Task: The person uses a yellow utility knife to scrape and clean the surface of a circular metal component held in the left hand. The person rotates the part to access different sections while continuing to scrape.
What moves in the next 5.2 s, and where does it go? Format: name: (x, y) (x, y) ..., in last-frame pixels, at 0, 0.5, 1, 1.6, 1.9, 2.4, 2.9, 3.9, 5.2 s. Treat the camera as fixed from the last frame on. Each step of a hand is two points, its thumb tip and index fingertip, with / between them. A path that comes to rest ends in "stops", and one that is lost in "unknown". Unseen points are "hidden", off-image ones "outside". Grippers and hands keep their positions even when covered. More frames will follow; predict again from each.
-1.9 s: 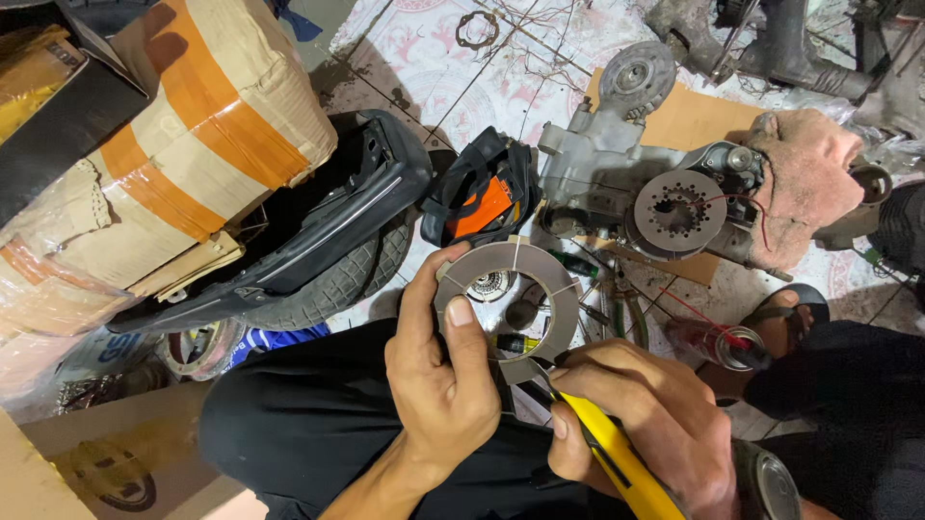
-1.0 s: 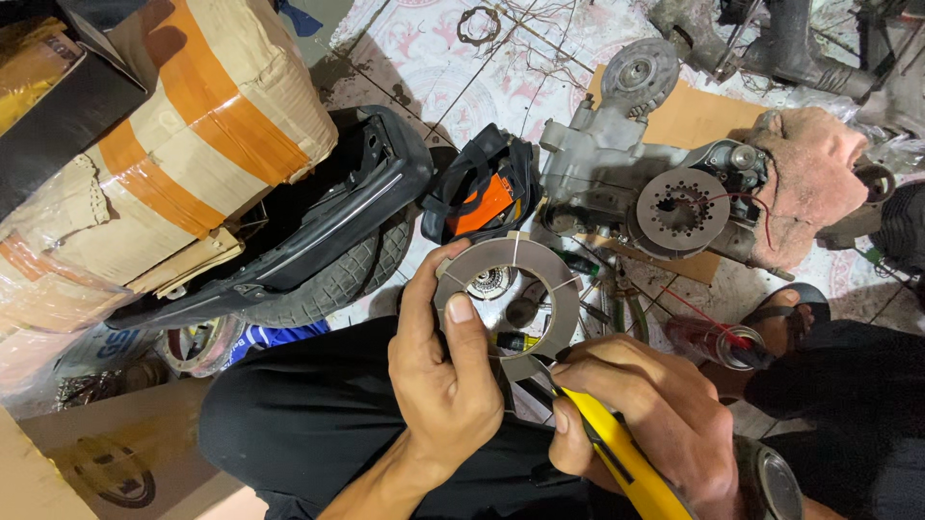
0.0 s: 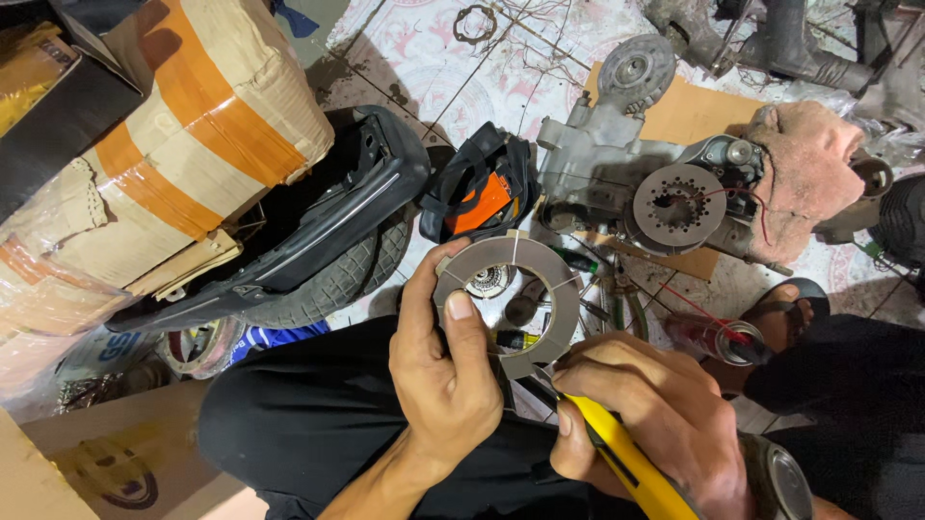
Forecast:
yellow utility knife: (623, 456) (635, 466) (613, 446) (599, 441) (600, 442) (601, 443) (600, 441) (600, 443) (610, 446)
left hand: (454, 299)/(458, 248) (450, 297)/(453, 246) (439, 296)/(426, 241) (448, 304)/(436, 245) stops
right hand: (555, 404)/(553, 378) (556, 410)/(556, 389) (559, 415)/(578, 385) (535, 398)/(558, 374) (541, 402)/(558, 373) (541, 398)/(561, 371) (542, 396)/(560, 372) (542, 400)/(556, 374) (544, 401)/(563, 377)

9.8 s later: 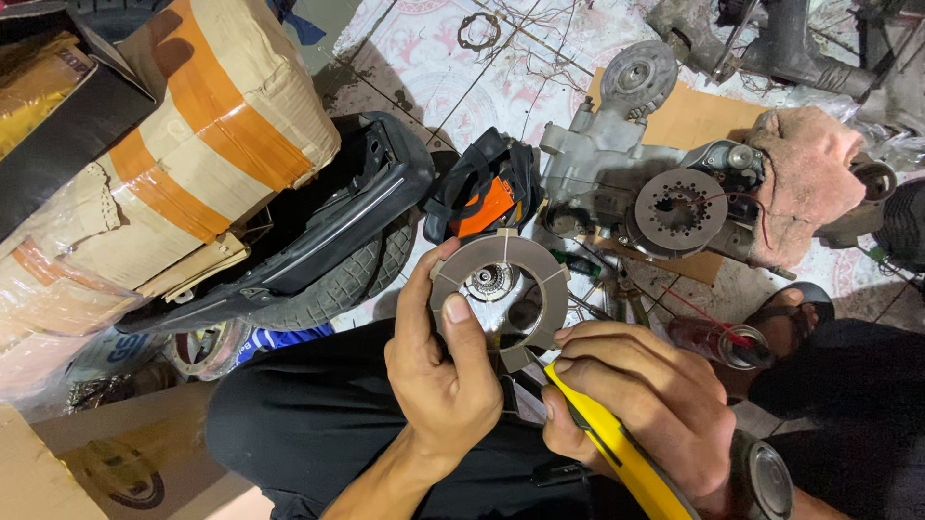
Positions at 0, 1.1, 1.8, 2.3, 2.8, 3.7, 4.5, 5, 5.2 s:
yellow utility knife: (610, 438) (612, 439) (629, 441) (659, 445) (631, 438) (630, 438) (642, 437) stops
left hand: (452, 304)/(443, 248) (458, 302)/(453, 248) (452, 289)/(454, 237) (452, 288)/(453, 235) (465, 295)/(458, 240) stops
right hand: (538, 388)/(560, 369) (550, 388)/(566, 378) (556, 407)/(579, 373) (576, 409)/(585, 373) (547, 382)/(562, 367) (553, 375)/(559, 366) stops

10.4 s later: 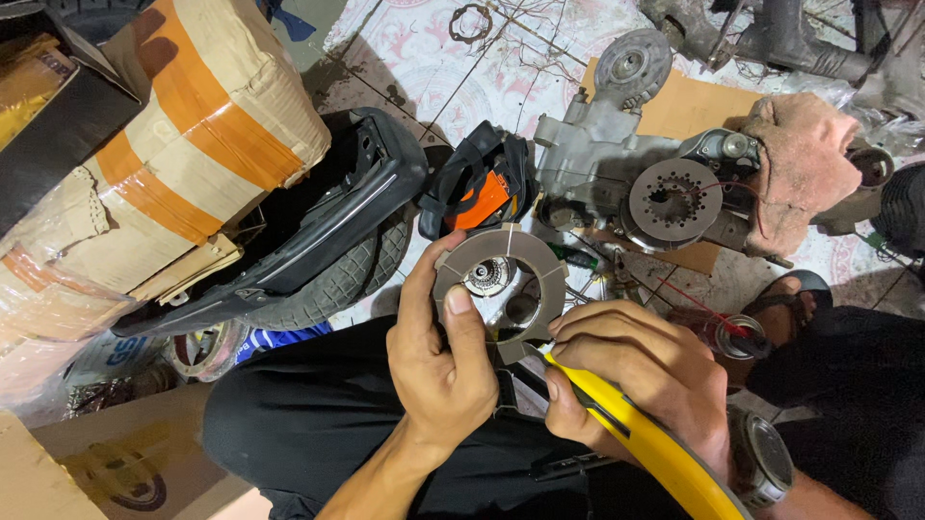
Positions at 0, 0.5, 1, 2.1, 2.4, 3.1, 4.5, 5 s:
yellow utility knife: (642, 429) (638, 432) (643, 432) (635, 433) (689, 444) (627, 440) (594, 436) (587, 437)
left hand: (454, 295)/(450, 240) (456, 296)/(450, 240) (458, 295)/(452, 239) (442, 279)/(448, 229) (441, 282)/(445, 227) (442, 291)/(438, 234) (439, 285)/(435, 235) (446, 292)/(437, 240)
right hand: (544, 367)/(555, 358) (541, 372)/(551, 364) (546, 369)/(553, 360) (549, 376)/(514, 338) (636, 453)/(583, 395) (541, 385)/(552, 361) (525, 375)/(536, 356) (521, 365)/(531, 349)

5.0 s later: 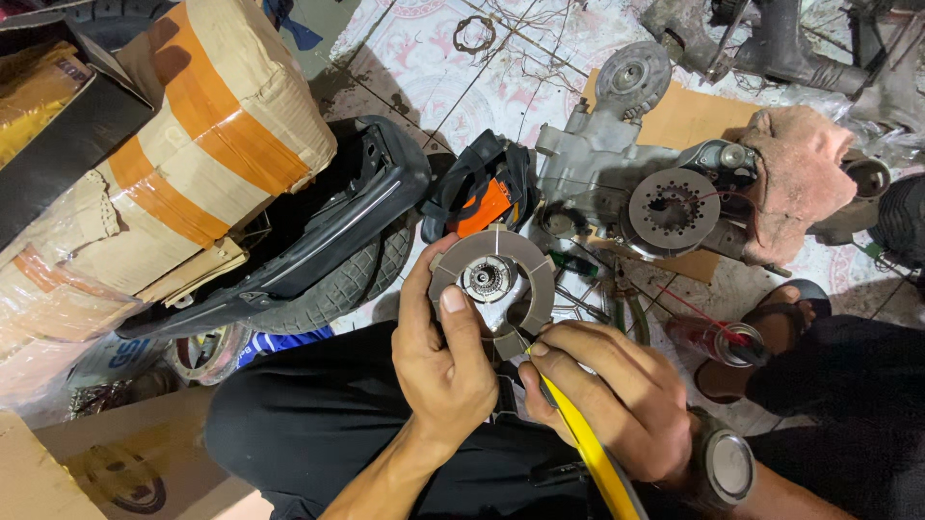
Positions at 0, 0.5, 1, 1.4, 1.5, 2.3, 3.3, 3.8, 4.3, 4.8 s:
yellow utility knife: (587, 436) (606, 430) (593, 433) (592, 432) (593, 432) (594, 432) (597, 435) (612, 444) (610, 440) (610, 429)
right hand: (523, 366)/(533, 350) (534, 376)/(548, 352) (523, 375)/(538, 358) (528, 377)/(540, 358) (528, 377)/(540, 357) (531, 376)/(543, 355) (529, 381)/(545, 363) (540, 382)/(547, 371) (539, 380)/(544, 363) (536, 371)/(538, 363)

